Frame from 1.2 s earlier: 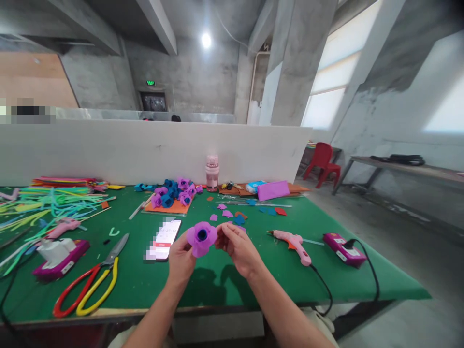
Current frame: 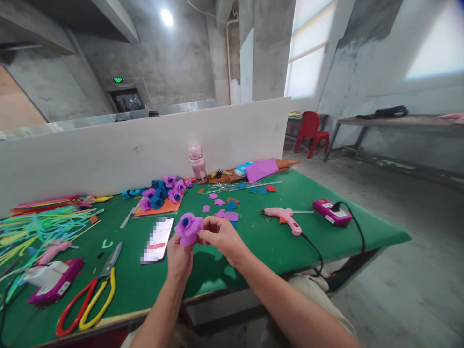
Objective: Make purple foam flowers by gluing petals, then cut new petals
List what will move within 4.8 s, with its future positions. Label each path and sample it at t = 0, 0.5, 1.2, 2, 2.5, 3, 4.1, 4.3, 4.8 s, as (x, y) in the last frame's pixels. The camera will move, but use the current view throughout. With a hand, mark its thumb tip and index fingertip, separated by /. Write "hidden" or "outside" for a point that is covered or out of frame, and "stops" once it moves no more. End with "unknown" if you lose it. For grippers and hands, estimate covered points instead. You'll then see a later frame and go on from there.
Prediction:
purple foam flower with blue center and wire stem: (188, 228) (185, 240) (196, 249) (194, 234) (193, 232) (188, 226) (195, 233) (195, 233) (174, 219)
left hand: (199, 231)/(196, 223) (195, 238)/(194, 232) (199, 244)/(202, 247) (193, 241)/(198, 235) (197, 238)/(199, 234) (190, 232)/(190, 228) (196, 235)/(198, 231) (198, 234)/(198, 230) (185, 224)/(183, 223)
right hand: (199, 234)/(203, 234) (205, 225)/(204, 229) (199, 234)/(197, 239) (202, 225)/(206, 233) (201, 225)/(207, 232) (211, 215)/(212, 222) (202, 224)/(207, 231) (201, 225)/(206, 233) (206, 221)/(211, 227)

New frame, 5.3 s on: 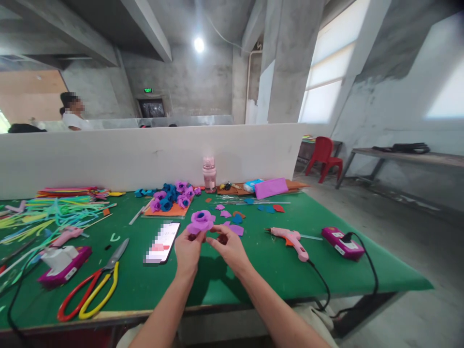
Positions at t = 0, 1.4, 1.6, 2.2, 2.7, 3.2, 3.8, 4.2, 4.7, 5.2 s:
purple foam flower with blue center and wire stem: (202, 222) (208, 220) (213, 223) (208, 227) (212, 232) (215, 236) (209, 229) stops
left hand: (206, 230)/(205, 229) (215, 242)/(214, 243) (219, 245)/(216, 249) (215, 241)/(212, 240) (218, 246)/(213, 247) (221, 249)/(216, 249) (215, 243)/(210, 245) (216, 244)/(212, 246) (216, 246)/(213, 246) (214, 243)/(208, 243)
right hand: (208, 238)/(209, 230) (216, 229)/(215, 230) (216, 231)/(219, 232) (220, 230)/(220, 231) (219, 236)/(216, 233) (218, 235)/(221, 238) (218, 234)/(220, 237) (218, 234)/(217, 236) (220, 234)/(218, 235) (225, 229)/(224, 229)

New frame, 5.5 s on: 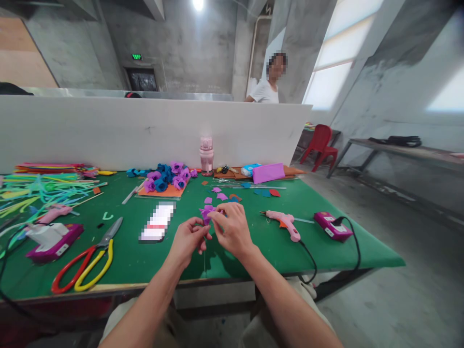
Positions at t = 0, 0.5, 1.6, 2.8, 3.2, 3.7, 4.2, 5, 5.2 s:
purple foam flower with blue center and wire stem: (207, 214) (209, 215) (200, 207) (195, 215) (195, 214) (198, 215) (197, 215) (198, 216) (198, 222)
left hand: (212, 225)/(205, 225) (214, 227)/(207, 228) (205, 220)/(198, 224) (194, 220)/(194, 219) (195, 219)/(194, 220) (197, 219)/(197, 219) (196, 218)/(195, 219) (195, 219)/(196, 217) (194, 223)/(198, 216)
right hand: (215, 220)/(208, 217) (213, 221)/(210, 218) (230, 205)/(228, 206) (207, 219)/(208, 225) (206, 218)/(204, 225) (206, 218)/(206, 220) (206, 220)/(210, 214) (212, 215)/(214, 210) (218, 211)/(219, 212)

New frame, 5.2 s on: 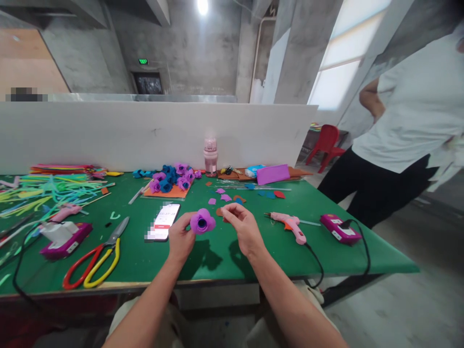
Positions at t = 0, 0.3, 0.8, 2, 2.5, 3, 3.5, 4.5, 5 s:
purple foam flower with blue center and wire stem: (202, 222) (204, 222) (205, 222) (193, 206) (214, 193) (209, 195) (202, 200) (213, 218) (209, 211)
left hand: (198, 223)/(202, 216) (201, 223)/(205, 217) (202, 223)/(205, 220) (202, 214)/(200, 212) (205, 215)/(205, 212) (206, 217)/(210, 218) (206, 219)/(208, 221) (207, 226)/(213, 226) (212, 224)/(212, 222)
right hand: (222, 211)/(223, 213) (214, 218)/(216, 221) (214, 218)/(216, 222) (208, 224)/(206, 219) (212, 220)/(214, 223) (209, 223)/(207, 226) (203, 229)/(202, 235) (208, 226)/(209, 219) (210, 222)/(207, 218)

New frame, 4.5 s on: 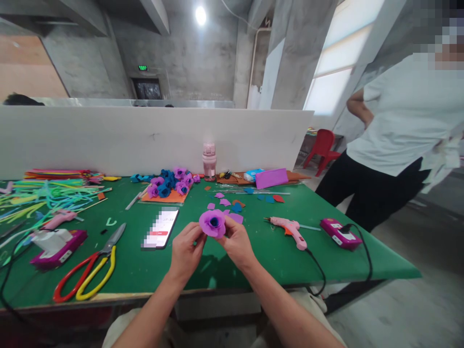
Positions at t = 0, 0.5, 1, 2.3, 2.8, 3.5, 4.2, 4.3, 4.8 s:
right hand: (208, 233)/(208, 226) (210, 229)/(206, 224) (221, 222)/(219, 217) (222, 224)/(221, 223) (221, 225)/(221, 225) (223, 227)/(218, 224) (223, 227)/(220, 228) stops

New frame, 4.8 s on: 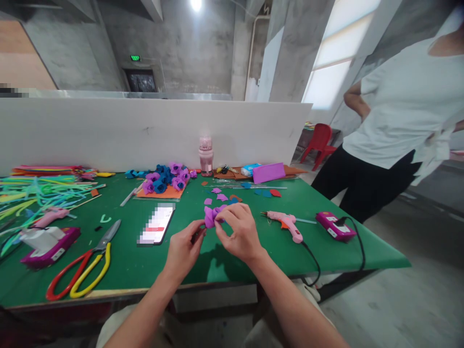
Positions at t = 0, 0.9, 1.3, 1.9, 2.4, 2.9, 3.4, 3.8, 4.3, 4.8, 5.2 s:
purple foam flower with blue center and wire stem: (211, 217) (207, 218) (207, 219) (193, 225) (192, 225) (195, 225) (192, 220) (188, 217) (195, 223) (196, 225) (200, 232)
left hand: (205, 231)/(208, 224) (201, 230)/(203, 223) (201, 231)/(204, 224) (194, 227)/(191, 220) (198, 226)/(196, 222) (199, 226)/(197, 223) (200, 223)/(195, 214) (198, 222)/(196, 212) (198, 226)/(199, 218) (198, 226)/(201, 223) (205, 232)/(207, 229)
right hand: (219, 223)/(216, 224) (221, 231)/(217, 225) (218, 227)/(215, 226) (224, 217)/(223, 218) (203, 226)/(207, 229) (208, 221)/(212, 226) (221, 210)/(217, 215) (217, 211)/(213, 211) (213, 216)/(209, 216) (215, 216)/(216, 221) (217, 214)/(216, 219)

